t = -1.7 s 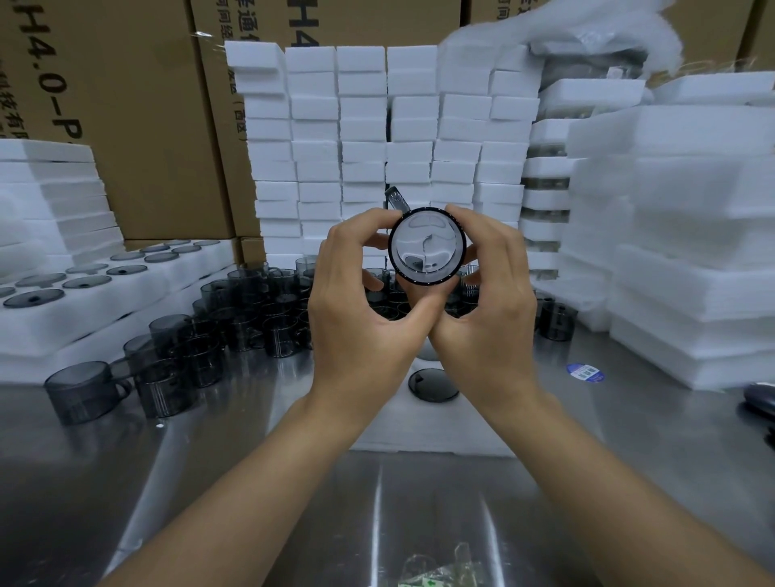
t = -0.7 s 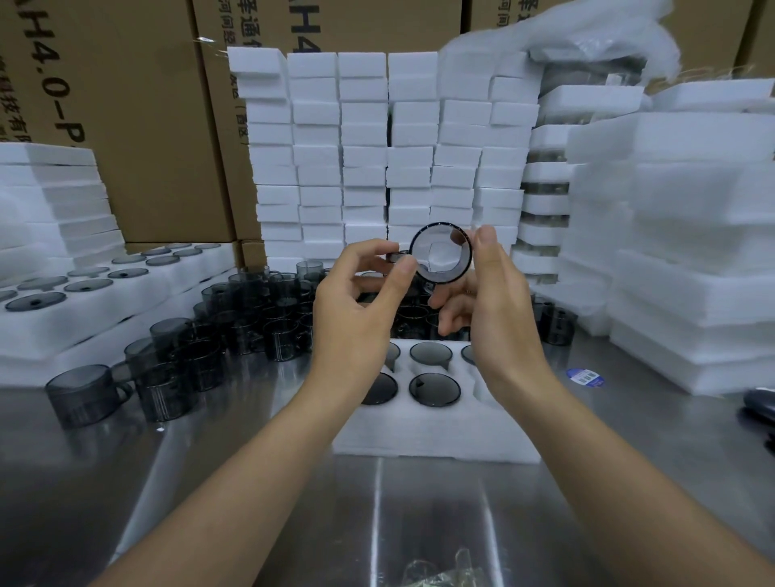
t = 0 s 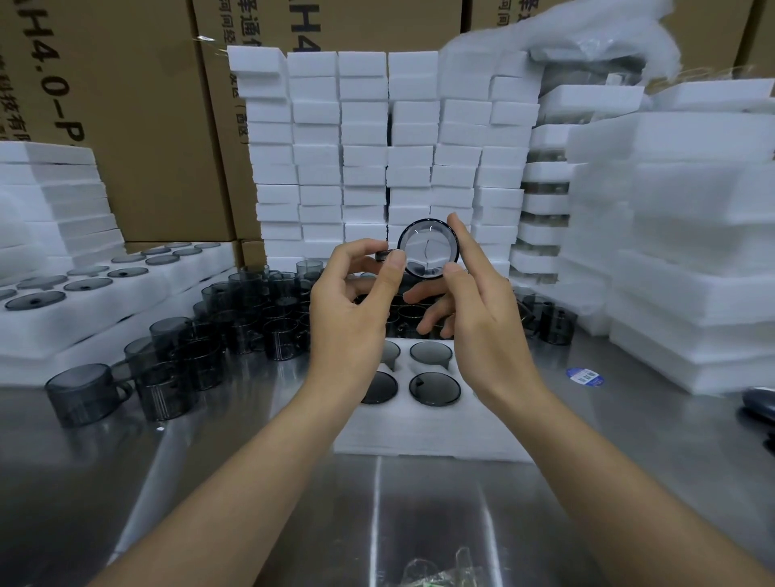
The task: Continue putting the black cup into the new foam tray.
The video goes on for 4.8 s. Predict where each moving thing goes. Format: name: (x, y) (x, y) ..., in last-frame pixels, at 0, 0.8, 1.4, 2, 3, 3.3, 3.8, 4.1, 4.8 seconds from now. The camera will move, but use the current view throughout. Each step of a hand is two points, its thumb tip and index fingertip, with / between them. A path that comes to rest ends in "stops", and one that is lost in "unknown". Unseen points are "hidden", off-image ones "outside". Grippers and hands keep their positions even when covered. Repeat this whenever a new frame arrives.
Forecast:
smoky black glass cup: (427, 248) (442, 249) (415, 260) (413, 262) (437, 298) (487, 328) (487, 352) (488, 372) (486, 373)
left hand: (396, 254)/(391, 251) (423, 288)/(396, 248) (425, 288)/(398, 236) (422, 292)/(393, 239) (450, 327)/(431, 257) (472, 430)/(467, 329) (451, 431)/(441, 345) stops
right hand: (451, 267)/(451, 213) (447, 250)/(454, 207) (432, 272)/(424, 268) (431, 268)/(403, 279) (428, 291)/(421, 291) (479, 303)/(469, 325) (480, 345)/(474, 342) (482, 384)/(472, 351) (493, 401)/(485, 358)

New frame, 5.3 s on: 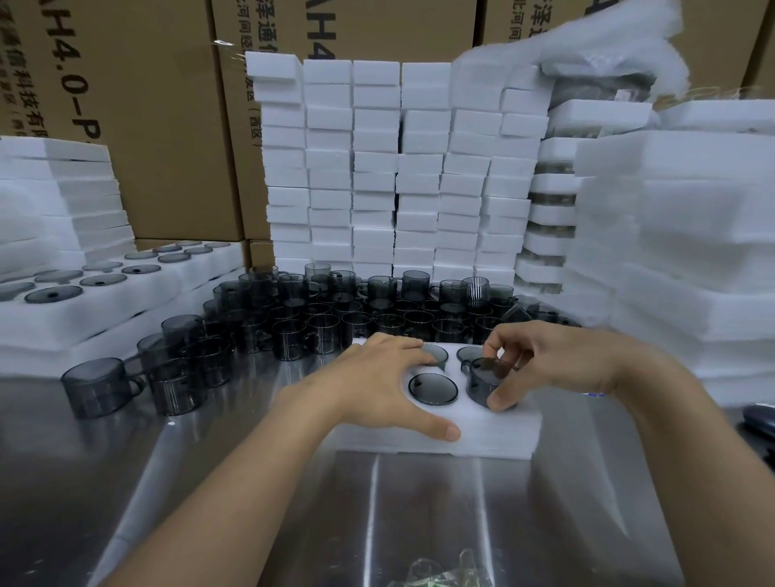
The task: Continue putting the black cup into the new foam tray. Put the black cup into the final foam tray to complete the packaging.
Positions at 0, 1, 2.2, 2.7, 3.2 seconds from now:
smoky black glass cup: (489, 382) hidden (487, 393) (487, 393) (504, 374)
white six-slot foam tray: (434, 402) (434, 413) (432, 401) (437, 399) (445, 369)
left hand: (457, 434)/(443, 357) (463, 436)/(454, 360) (465, 411)/(453, 351) (364, 338)/(332, 387) (392, 319)/(374, 335)
right hand: (492, 407)/(484, 371) (402, 340)/(400, 327) (438, 309)/(421, 307) (495, 346)/(505, 371) (505, 328)/(497, 341)

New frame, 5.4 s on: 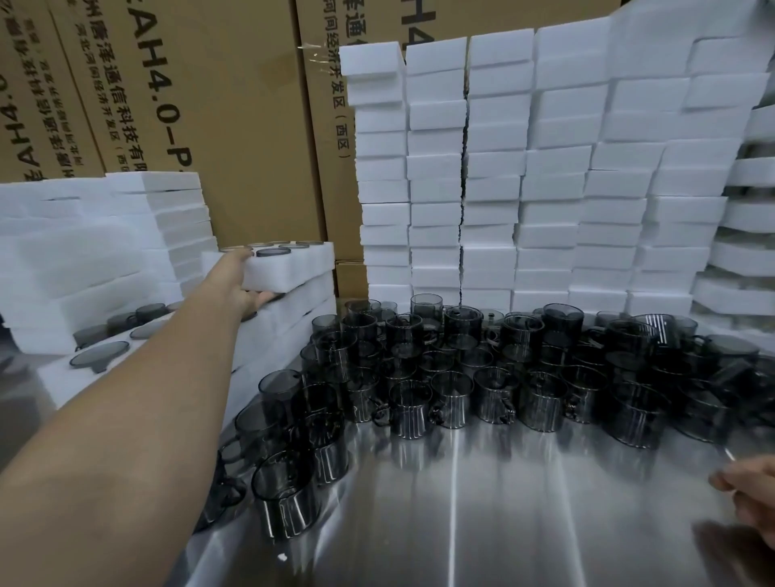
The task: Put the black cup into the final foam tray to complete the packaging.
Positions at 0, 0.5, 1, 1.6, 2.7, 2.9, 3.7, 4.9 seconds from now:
smoky black glass cup: hidden (268, 251) (267, 250) hidden (257, 280) stops
white six-slot foam tray: hidden (260, 266) (263, 266) (248, 304) stops
smoky black glass cup: hidden hidden hidden hidden hidden hidden (336, 354) (728, 485)

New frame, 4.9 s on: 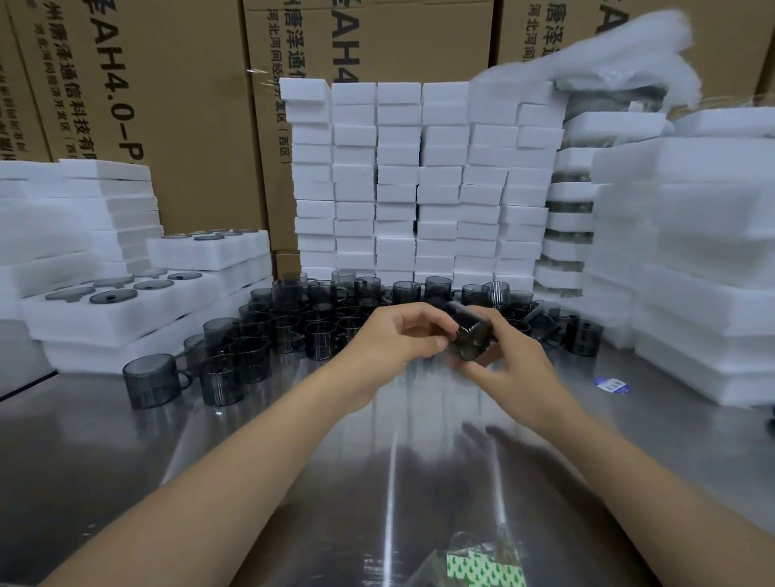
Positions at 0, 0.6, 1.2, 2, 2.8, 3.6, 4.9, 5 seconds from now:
smoky black glass cup: (466, 333) (462, 314) (445, 302) (450, 296) (428, 378) stops
white six-slot foam tray: (690, 160) (690, 160) (690, 160) (690, 160) (690, 160) (703, 157) (737, 123) (734, 123)
left hand: (442, 345)/(452, 332) (441, 320)/(436, 310) (424, 308)/(416, 297) (432, 322)/(436, 268) (429, 358)/(427, 370) (425, 362)/(413, 348) stops
right hand: (446, 359)/(455, 308) (460, 336)/(475, 296) (470, 321)/(471, 297) (487, 299)/(465, 335) (453, 358)/(452, 389) (648, 179)/(658, 126) (663, 175)/(679, 131) (663, 172)/(685, 137)

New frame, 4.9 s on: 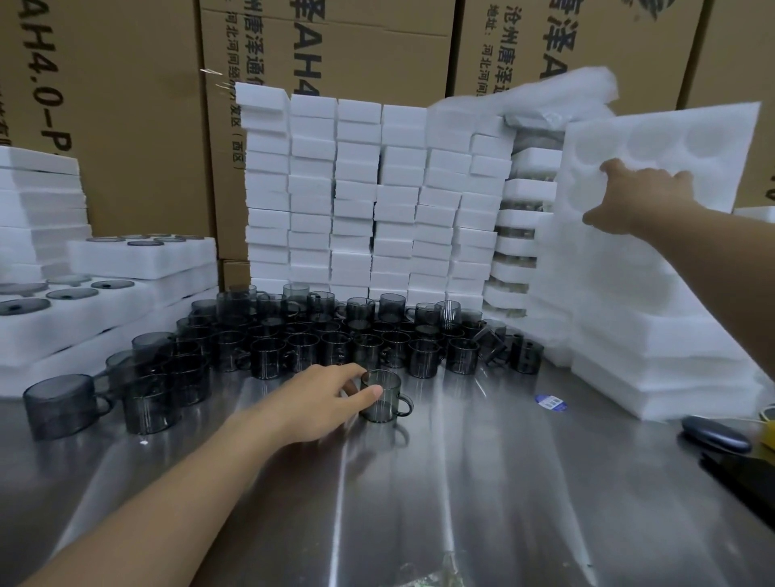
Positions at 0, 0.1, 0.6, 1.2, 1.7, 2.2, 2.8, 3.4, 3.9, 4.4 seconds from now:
smoky black glass cup: (380, 396) (379, 396) (381, 395) (291, 310) (317, 325) (327, 342) (379, 306) (383, 314) (380, 323) (384, 320)
white six-slot foam tray: (654, 173) (651, 173) (626, 106) (451, 415) (405, 409) (390, 400) stops
left hand: (379, 385)/(368, 369) (380, 384)/(368, 369) (396, 395)/(378, 345) (300, 293)/(291, 297) (328, 308)/(314, 305) (336, 324)/(331, 331) (390, 328)/(369, 274) (387, 307)/(366, 278) (374, 291)/(396, 337) (372, 289)/(409, 349)
right hand: (595, 211)/(608, 173) (595, 209)/(613, 179) (569, 138)/(597, 108) (420, 332)/(421, 329) (432, 352)/(423, 339) (428, 377)/(425, 359) (421, 344)/(417, 313) (406, 346)/(416, 296) (395, 355)/(405, 299) (399, 349)/(407, 297)

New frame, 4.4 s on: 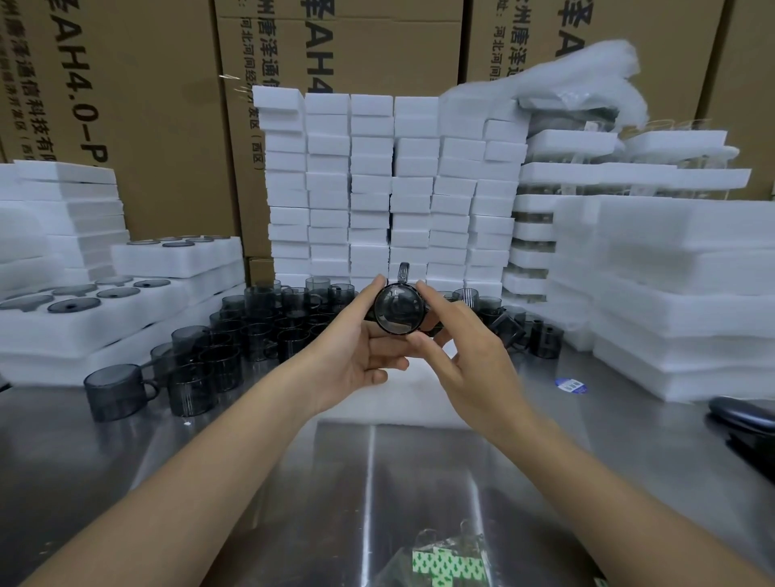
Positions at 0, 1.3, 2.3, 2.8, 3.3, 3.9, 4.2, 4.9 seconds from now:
smoky black glass cup: (400, 307) (424, 318) (415, 320) (415, 338) (438, 328) (479, 334) (455, 343) (449, 357)
white six-slot foam tray: (403, 390) (403, 390) (403, 390) (403, 390) (403, 390) (399, 416) (393, 426) (392, 428)
left hand: (387, 277)/(425, 334) (409, 334)/(409, 288) (402, 339)/(400, 295) (413, 362)/(418, 315) (421, 356)/(426, 296) (398, 359)/(408, 355) (391, 362)/(401, 361) (395, 366)/(401, 364)
right hand: (414, 334)/(421, 284) (419, 338)/(434, 292) (421, 339)/(437, 280) (449, 338)/(430, 302) (435, 319)/(438, 300) (461, 326)/(474, 309) (446, 342)/(441, 317) (427, 353)/(427, 323)

